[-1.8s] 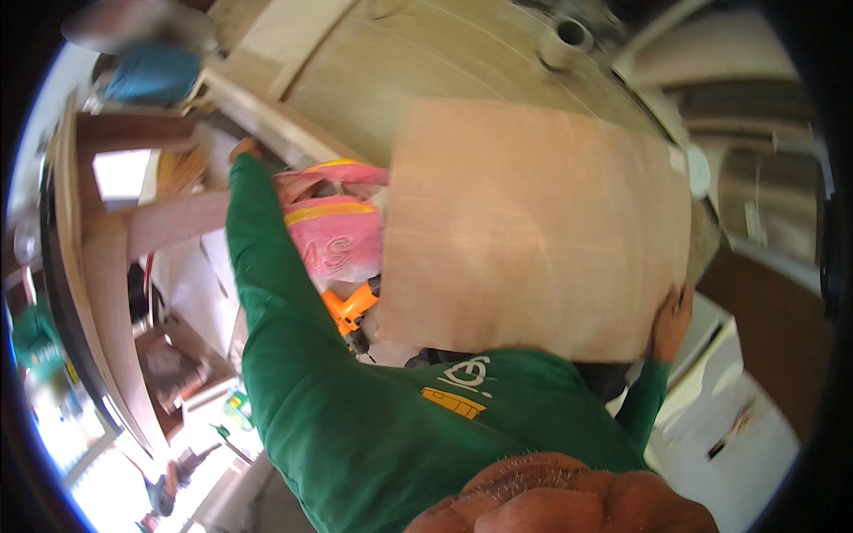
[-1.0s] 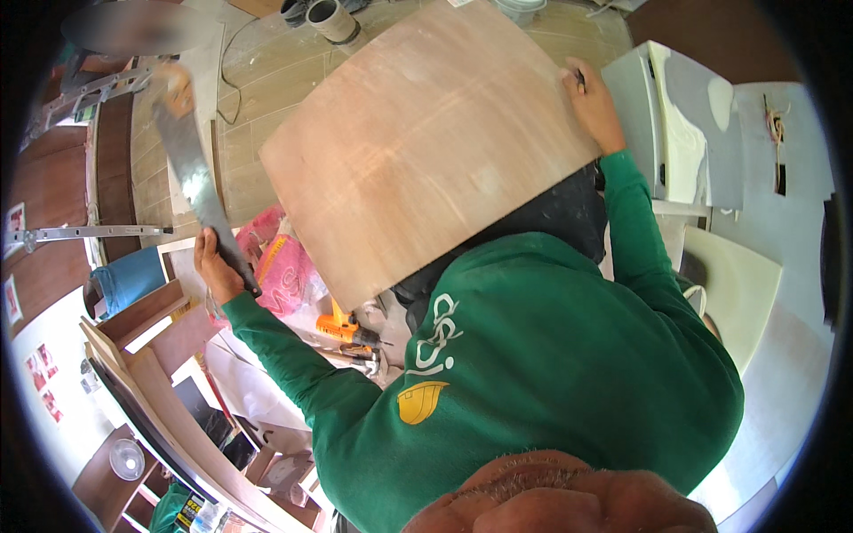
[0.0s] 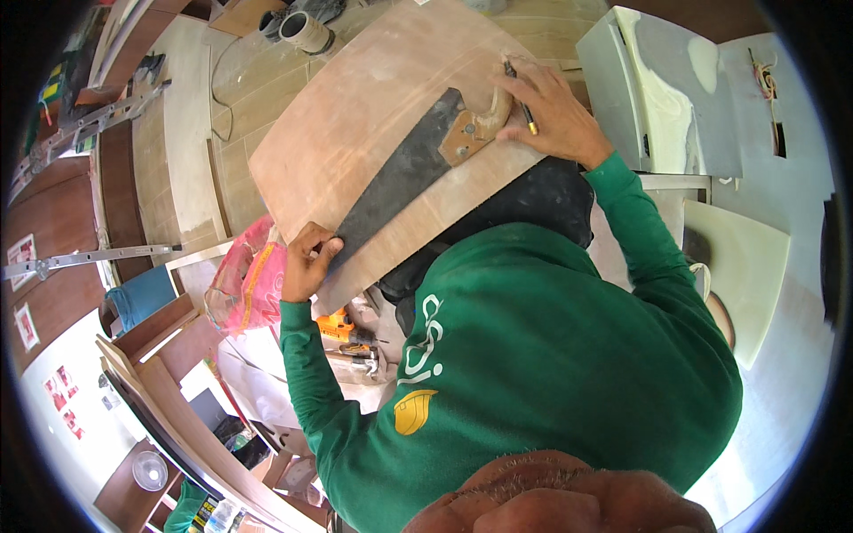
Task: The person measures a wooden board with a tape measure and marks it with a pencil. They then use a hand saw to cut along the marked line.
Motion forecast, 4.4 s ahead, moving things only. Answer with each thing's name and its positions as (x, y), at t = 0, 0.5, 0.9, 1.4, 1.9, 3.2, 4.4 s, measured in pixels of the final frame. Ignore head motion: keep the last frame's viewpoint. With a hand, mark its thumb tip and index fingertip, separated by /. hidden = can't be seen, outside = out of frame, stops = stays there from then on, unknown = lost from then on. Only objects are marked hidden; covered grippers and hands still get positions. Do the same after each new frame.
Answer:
plywood board: (403, 140) (394, 138) (408, 145) (397, 131) (387, 134) (364, 177) (374, 142)
hand saw with wooden handle: (420, 160) (396, 146) (427, 159) (484, 154) (457, 113) (320, 173) (340, 265)
black pencil with yellow end: (521, 100) (518, 88) (579, 155) (627, 215) (597, 161) (469, 70) (453, 170)
left hand: (341, 242)/(337, 245) (275, 179)/(240, 174) (273, 202)/(270, 198) (289, 222)/(286, 217) (283, 236)/(276, 237) (345, 286)/(344, 267) (447, 349)/(433, 350)
right hand: (506, 126)/(500, 73) (516, 129)/(508, 92) (553, 161)/(558, 142) (612, 188)/(592, 200) (573, 144)/(563, 156) (435, 74)/(430, 89) (434, 184)/(436, 173)

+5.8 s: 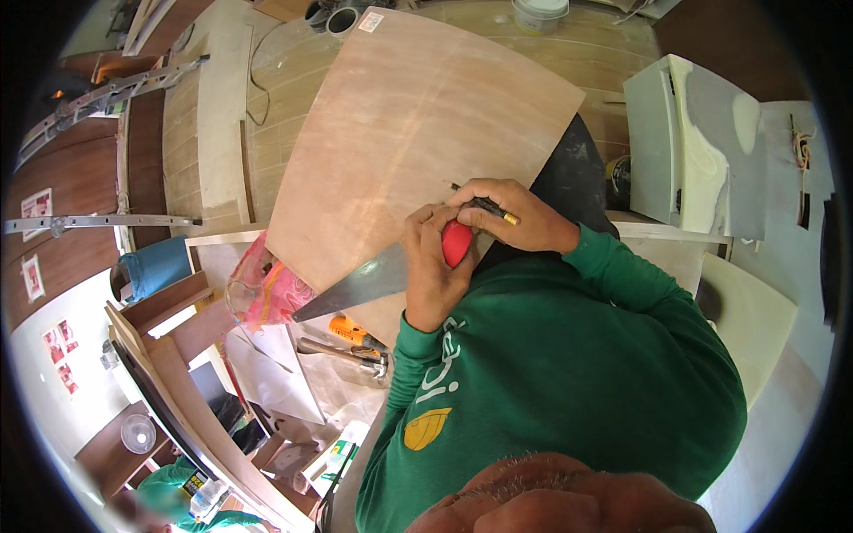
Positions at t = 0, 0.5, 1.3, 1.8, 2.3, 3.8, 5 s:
red tape measure: (456, 243) (436, 243) (422, 225) (351, 224) (360, 221) (348, 211) (348, 209)
black pencil with yellow end: (488, 207) (481, 216) (479, 205) (522, 64) (487, 27) (502, 41) (507, 29)
left hand: (469, 248)/(453, 209) (403, 220)/(428, 206) (453, 227)/(423, 192) (368, 205)/(358, 216) (366, 212)/(359, 219) (353, 202)/(349, 209) (349, 201)/(352, 204)
right hand: (461, 219)/(455, 211) (456, 233)/(454, 222) (452, 218)/(458, 212) (499, 50)/(497, 56) (469, 32)/(481, 36) (471, 35)/(474, 37) (495, 13)/(494, 21)

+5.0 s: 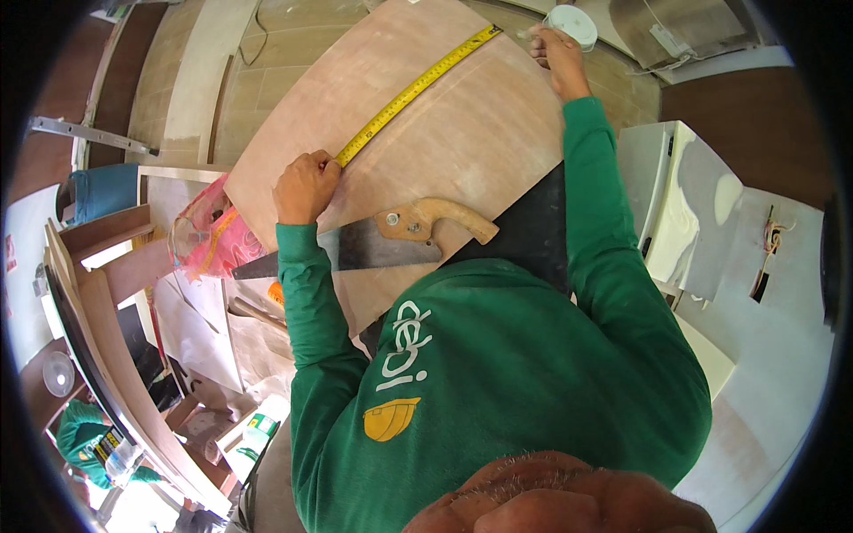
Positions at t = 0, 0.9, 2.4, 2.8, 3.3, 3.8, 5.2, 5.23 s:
black pencil with yellow end: (542, 48) (399, 68) (399, 71) (398, 72) (399, 70) (399, 68) stops
right hand: (538, 29)/(533, 36) (386, 86)/(396, 88) (390, 87)/(398, 86) (388, 86)/(398, 85) (387, 87)/(396, 86) (390, 85)/(405, 79) (388, 77)/(398, 77) (387, 70)/(396, 74)

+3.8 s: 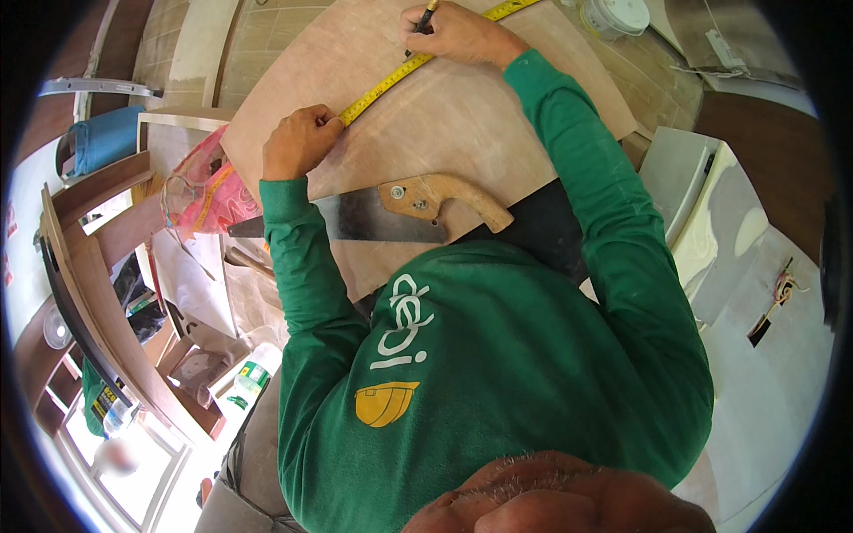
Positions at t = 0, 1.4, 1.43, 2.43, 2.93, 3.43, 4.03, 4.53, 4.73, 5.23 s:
hand saw with wooden handle: (367, 215) (367, 215) (367, 215) (379, 214) (483, 187) (519, 160) (519, 155) (519, 185) (519, 182) (506, 139)
red tape measure: (325, 128) (324, 128) (324, 127) (309, 282) (338, 300) stops
black pencil with yellow end: (422, 23) (419, 22) (421, 15) (500, 211) (576, 285) (591, 264) (588, 217) (601, 249) (602, 249) (602, 200)
left hand: (336, 121)/(328, 128) (334, 121)/(330, 127) (334, 121)/(330, 127) (314, 270)/(308, 278) (294, 206)/(270, 191) (482, 141)/(458, 92) (292, 185)/(272, 169) (307, 194)/(260, 184) (367, 148)/(330, 103) (448, 91)/(415, 42)
right hand: (409, 41)/(428, 35) (408, 31)/(420, 32) (408, 24)/(418, 29) (489, 207)/(490, 176) (559, 272)/(577, 252) (571, 253)/(592, 231) (575, 202)/(574, 185) (586, 234)/(579, 219) (586, 233)/(579, 219) (588, 186)/(579, 171)

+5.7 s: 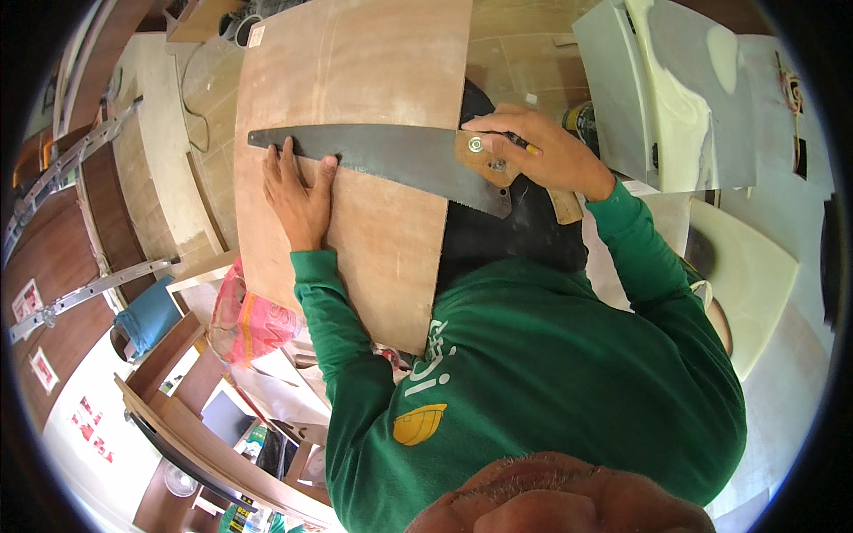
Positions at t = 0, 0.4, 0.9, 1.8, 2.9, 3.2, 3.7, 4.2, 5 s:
black pencil with yellow end: (517, 141) (515, 148) (517, 147) (520, 147) (522, 147) (516, 145) (519, 150) (523, 147) (407, 68)
left hand: (334, 160)/(288, 141) (335, 163)/(287, 144) (338, 161)/(287, 145) (337, 160)/(287, 143) (336, 161)/(286, 143) (335, 161)/(286, 143) (336, 160)/(285, 140) (344, 156)/(288, 140) (356, 153)/(289, 140)
right hand: (488, 142)/(476, 131) (484, 144)/(471, 131) (485, 142)/(467, 133) (484, 143)/(468, 132) (486, 144)/(468, 131) (485, 143)/(467, 131) (484, 145)/(468, 131) (488, 143)/(472, 130) (388, 79)/(396, 67)

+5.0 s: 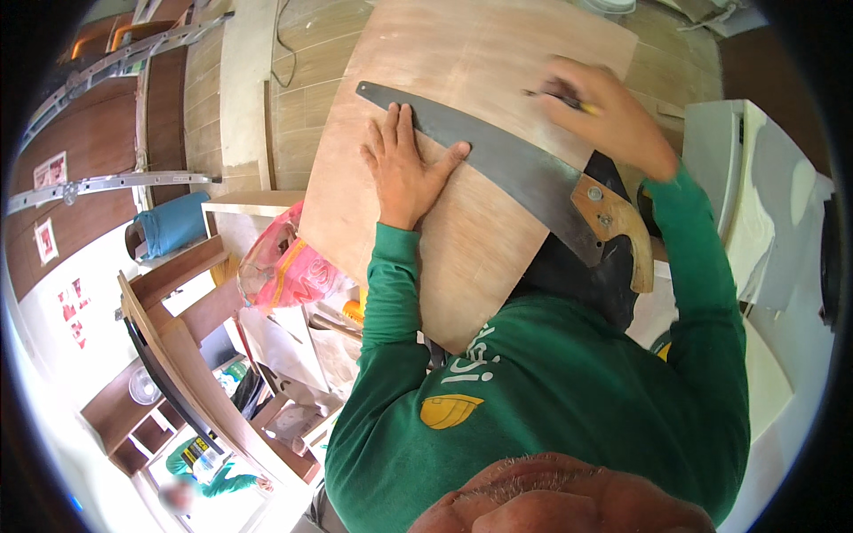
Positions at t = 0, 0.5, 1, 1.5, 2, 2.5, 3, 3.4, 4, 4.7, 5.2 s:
plywood board: (453, 149) (453, 149) (453, 149) (453, 149) (453, 149) (453, 149) (453, 149) (453, 149) (453, 149) (445, 144) (481, 170)
hand saw with wooden handle: (517, 165) (517, 165) (517, 165) (517, 165) (517, 165) (517, 165) (517, 165) (517, 165) (517, 165) (582, 118) (784, 173)
black pencil with yellow end: (562, 99) (383, 56) (372, 60) (393, 76) (548, 114) (621, 148) (609, 146) (466, 78) (563, 81) (677, 225) (785, 293)
right hand: (544, 102)/(550, 92) (380, 68)/(382, 59) (364, 72)/(369, 64) (374, 76)/(390, 71) (555, 135)/(566, 125) (615, 154)/(616, 153) (603, 153)/(609, 151) (464, 90)/(474, 81) (536, 92)/(542, 72) (654, 218)/(653, 193) (781, 269)/(779, 231)

